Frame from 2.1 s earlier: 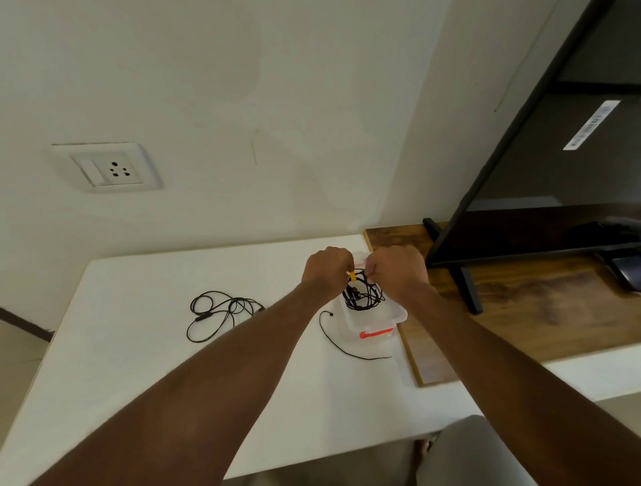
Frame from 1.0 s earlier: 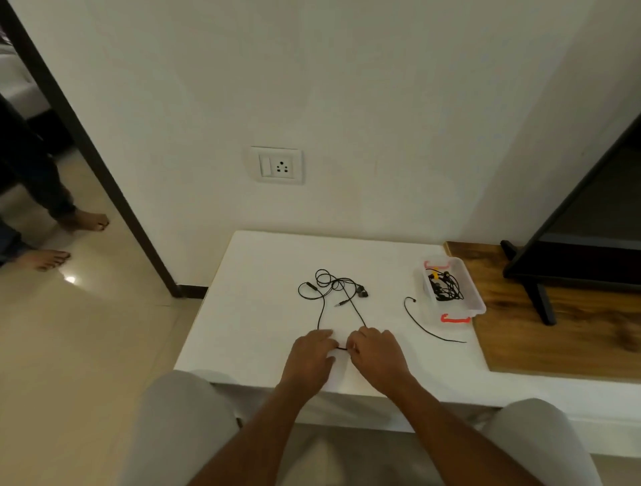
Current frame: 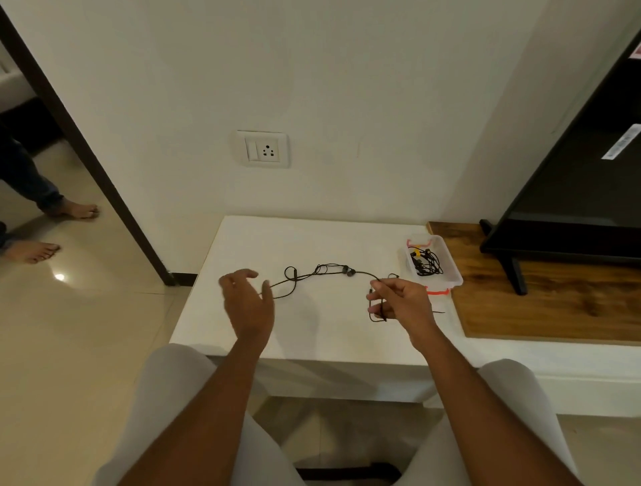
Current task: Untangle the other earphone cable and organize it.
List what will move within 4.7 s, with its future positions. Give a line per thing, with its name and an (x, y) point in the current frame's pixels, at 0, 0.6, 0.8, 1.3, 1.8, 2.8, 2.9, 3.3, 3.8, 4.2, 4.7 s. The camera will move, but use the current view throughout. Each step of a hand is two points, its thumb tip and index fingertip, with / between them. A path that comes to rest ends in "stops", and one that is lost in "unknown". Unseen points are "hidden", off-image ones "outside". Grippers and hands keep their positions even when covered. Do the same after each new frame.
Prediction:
black wired earphones: (320, 277) (326, 284) (329, 286) (325, 291) (328, 295) (326, 298) (324, 302) (326, 296) (349, 238) (352, 236) (327, 280)
left hand: (265, 283)/(257, 278) (339, 298)/(342, 299) (334, 296)/(335, 295) (320, 301)/(322, 301) (309, 303)/(321, 304) (272, 296)/(271, 292) (271, 309)/(268, 301) (346, 328)/(348, 325) (290, 291)/(297, 297) (273, 273)/(288, 296) (287, 270)/(297, 294)
right hand: (374, 284)/(372, 286) (365, 276)/(358, 284) (350, 293)/(349, 294) (362, 288)/(356, 288) (360, 297)/(356, 299) (393, 289)/(383, 290) (392, 281)/(387, 283) (358, 287)/(349, 289) (623, 69)/(600, 71) (462, 50)/(448, 61) (346, 253)/(335, 240)

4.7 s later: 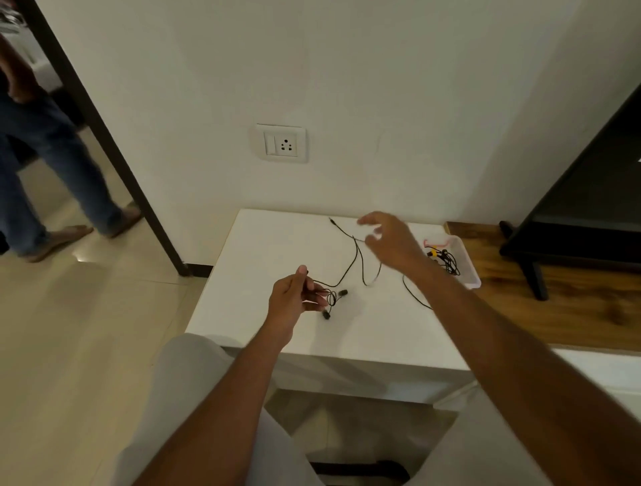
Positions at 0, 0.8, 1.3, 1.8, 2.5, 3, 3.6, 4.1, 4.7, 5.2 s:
black wired earphones: (343, 278) (345, 278) (348, 279) (349, 279) (350, 283) (349, 283) (349, 285) (350, 286) (349, 289) (355, 290)
left hand: (303, 266)/(313, 290) (319, 274)/(318, 288) (334, 281)/(336, 285) (335, 282)/(338, 283) (335, 288)/(346, 287) (334, 287)/(345, 286) (337, 292)/(349, 290) (340, 298)/(351, 294) (338, 297)/(339, 291) (336, 297)/(338, 286)
right hand: (363, 251)/(352, 237) (357, 297)/(350, 295) (358, 298)/(358, 297) (366, 288)/(366, 287) (360, 295)/(355, 295) (360, 299)/(359, 291) (361, 299)/(354, 297) (354, 302)/(352, 285) (360, 298)/(357, 299) (356, 303)/(345, 305)

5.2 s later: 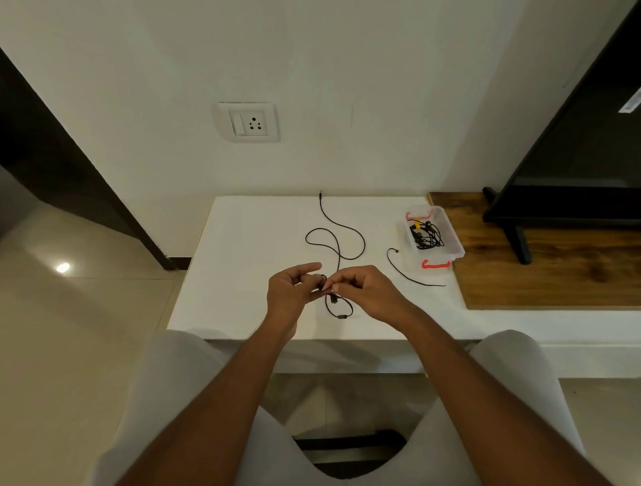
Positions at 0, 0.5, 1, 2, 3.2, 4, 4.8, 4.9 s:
left hand: (317, 279)/(318, 268) (311, 276)/(312, 266) (320, 272)/(324, 263) (326, 272)/(327, 274) (340, 286)/(341, 283) (326, 279)/(329, 271) (314, 255)/(322, 267) (310, 258)/(321, 250)
right hand: (337, 285)/(325, 288) (374, 267)/(366, 263) (334, 294)/(331, 281) (343, 276)/(336, 272) (349, 271)/(339, 263) (351, 275)/(349, 267) (360, 284)/(351, 284) (364, 287)/(355, 284)

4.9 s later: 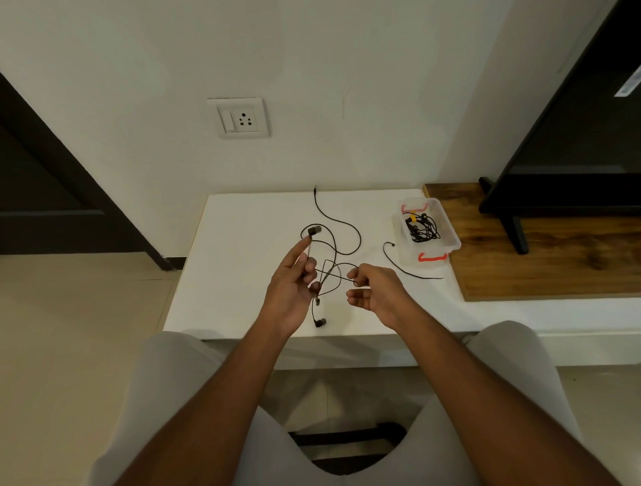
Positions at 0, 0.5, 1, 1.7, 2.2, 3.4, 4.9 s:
black wired earphones: (330, 268) (333, 265) (329, 270) (329, 273) (335, 252) (309, 272) (315, 259)
left hand: (304, 255)/(314, 246) (292, 256)/(286, 240) (305, 269)/(288, 243) (271, 277)/(267, 273) (324, 248)/(325, 277) (298, 244)/(310, 210) (330, 239)/(357, 239)
right hand: (359, 282)/(350, 280) (368, 264)/(364, 262) (355, 273)/(345, 256) (341, 276)/(334, 283) (344, 240)/(342, 237) (326, 318)/(313, 327) (329, 218)/(329, 207)

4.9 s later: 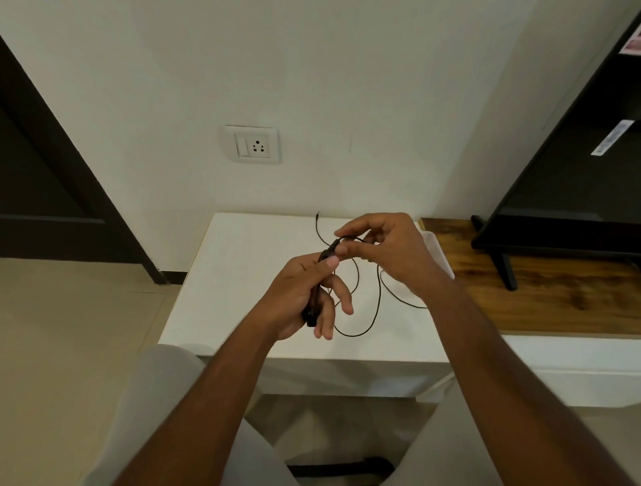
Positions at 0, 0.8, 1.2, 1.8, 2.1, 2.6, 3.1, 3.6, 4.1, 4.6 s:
black wired earphones: (322, 281) (300, 286) (319, 294) (310, 292) (292, 287) (313, 300) (305, 286) (303, 292) (319, 287) (298, 287)
left hand: (339, 262)/(362, 264) (309, 273)/(320, 236) (327, 249)/(359, 281) (332, 268)/(351, 248) (307, 270)/(303, 226) (322, 256)/(347, 285) (325, 264)/(341, 241) (319, 275)/(329, 257) (331, 277)/(352, 289) (307, 258)/(330, 257)
right hand: (338, 243)/(338, 233) (326, 341)/(312, 323) (329, 271)/(330, 267) (328, 279)/(317, 282) (303, 363)/(292, 354) (324, 271)/(324, 277) (320, 294)/(307, 299) (317, 314)/(311, 324) (337, 262)/(336, 263) (309, 324)/(301, 325)

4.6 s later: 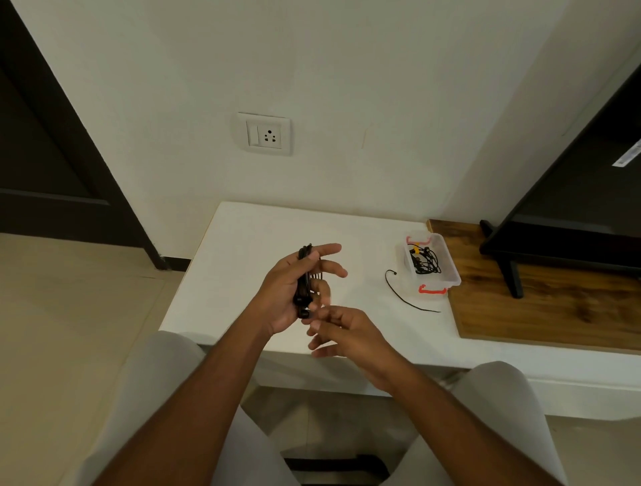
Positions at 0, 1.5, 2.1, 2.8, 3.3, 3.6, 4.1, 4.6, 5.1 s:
black wired earphones: (306, 283) (318, 282) (323, 290) (324, 288) (334, 290) (335, 288) (338, 308) (339, 315) (355, 294)
left hand: (317, 254)/(340, 254) (290, 236)/(294, 280) (317, 246)/(303, 285) (311, 243)/(302, 288) (326, 253)/(317, 292) (318, 248)/(331, 284) (335, 282)/(346, 304) (343, 294)/(342, 311) (335, 267)/(356, 285)
right hand: (315, 321)/(307, 321) (327, 295)/(313, 292) (330, 307)/(316, 307) (329, 300)/(318, 297) (345, 296)/(337, 295) (348, 294)/(339, 291) (335, 330)/(346, 307) (352, 298)/(350, 285) (378, 280)/(381, 269)

